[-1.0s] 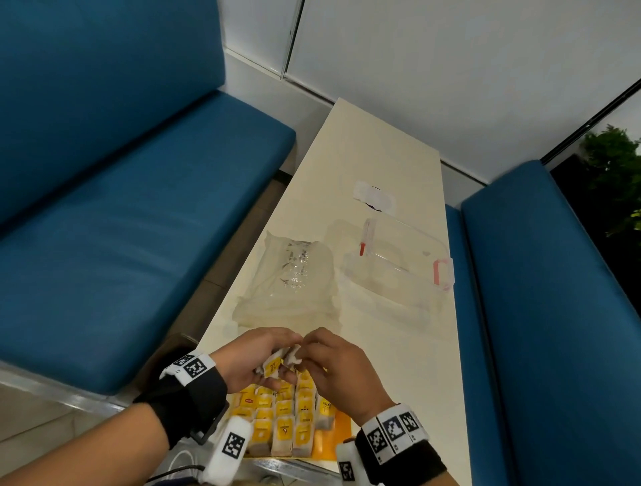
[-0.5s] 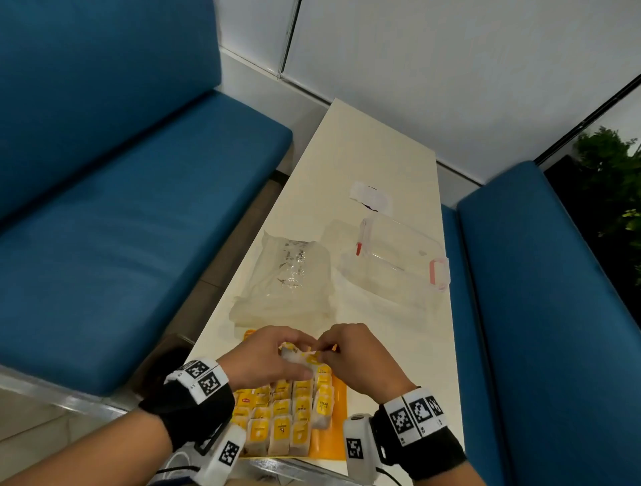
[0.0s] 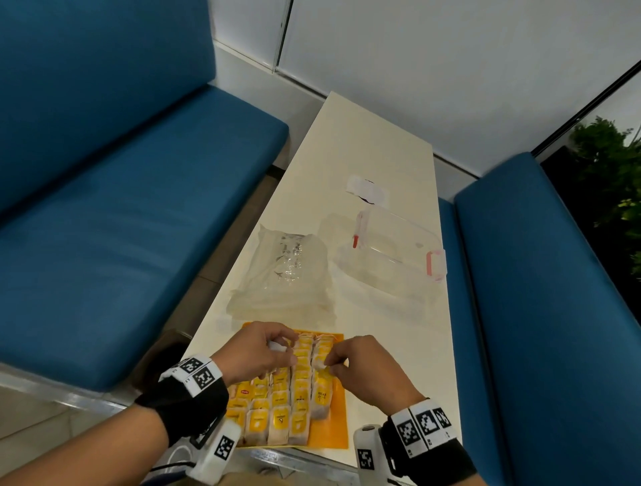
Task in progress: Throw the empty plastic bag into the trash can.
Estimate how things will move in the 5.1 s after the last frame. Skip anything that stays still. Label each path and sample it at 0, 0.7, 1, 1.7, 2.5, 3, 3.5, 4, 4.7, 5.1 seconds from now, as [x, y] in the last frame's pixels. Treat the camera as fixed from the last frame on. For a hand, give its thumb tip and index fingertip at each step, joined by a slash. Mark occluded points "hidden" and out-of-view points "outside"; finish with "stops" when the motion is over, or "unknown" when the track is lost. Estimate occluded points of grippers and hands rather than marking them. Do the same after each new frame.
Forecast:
yellow-tagged tea bag: [278, 346] [276, 346] [276, 345] [278, 354] [299, 330] [307, 329] [325, 422] [323, 421] stops
yellow-tagged tea bag: hidden hidden hidden hidden [275, 332] [272, 329] [273, 333] [272, 334] [259, 349] [264, 358]
left hand: [296, 359]/[299, 340] [292, 361]/[291, 322] [293, 359]/[292, 321] [292, 322]/[299, 341] [301, 337]/[299, 332] [301, 341]/[301, 321] [295, 337]/[297, 325] [293, 333]/[295, 326] [269, 291]/[293, 320] [279, 299]/[299, 321]
right hand: [333, 363]/[323, 363] [336, 392]/[327, 392] [334, 386]/[327, 385] [282, 366]/[273, 341] [309, 329]/[312, 328] [320, 331]/[315, 331] [336, 407]/[324, 410] [336, 395]/[329, 398] [314, 371]/[309, 368] [277, 352]/[276, 345]

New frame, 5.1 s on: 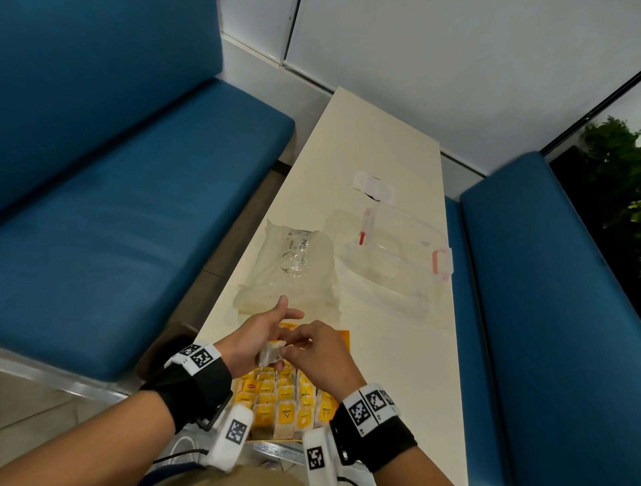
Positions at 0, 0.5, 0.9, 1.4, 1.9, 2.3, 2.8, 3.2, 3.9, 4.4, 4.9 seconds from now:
orange tray of tea bags: [290, 391] [290, 391] [290, 391] [290, 391] [290, 391] [290, 391] [290, 391] [290, 391] [296, 382] [317, 379] [325, 379]
yellow-tagged tea bag: [270, 353] [306, 342] [303, 352] [310, 353] [313, 363] [319, 415] [320, 432] [328, 427] [343, 416] stops
left hand: [286, 295]/[305, 317] [285, 302]/[298, 321] [305, 342]/[311, 338] [306, 346]/[317, 339] [314, 356]/[314, 353] [281, 342]/[285, 341] [255, 345]/[271, 338] [256, 346]/[271, 338] [265, 332]/[270, 324] [279, 347]/[277, 333] [251, 301]/[254, 283]
right hand: [283, 347]/[283, 340] [320, 340]/[317, 347] [319, 346]/[321, 338] [315, 342]/[313, 340] [322, 351]/[317, 350] [334, 407]/[330, 411] [332, 417]/[326, 420] [333, 414]/[318, 391] [324, 382]/[332, 392] [375, 376]/[372, 368] [342, 291]/[346, 282]

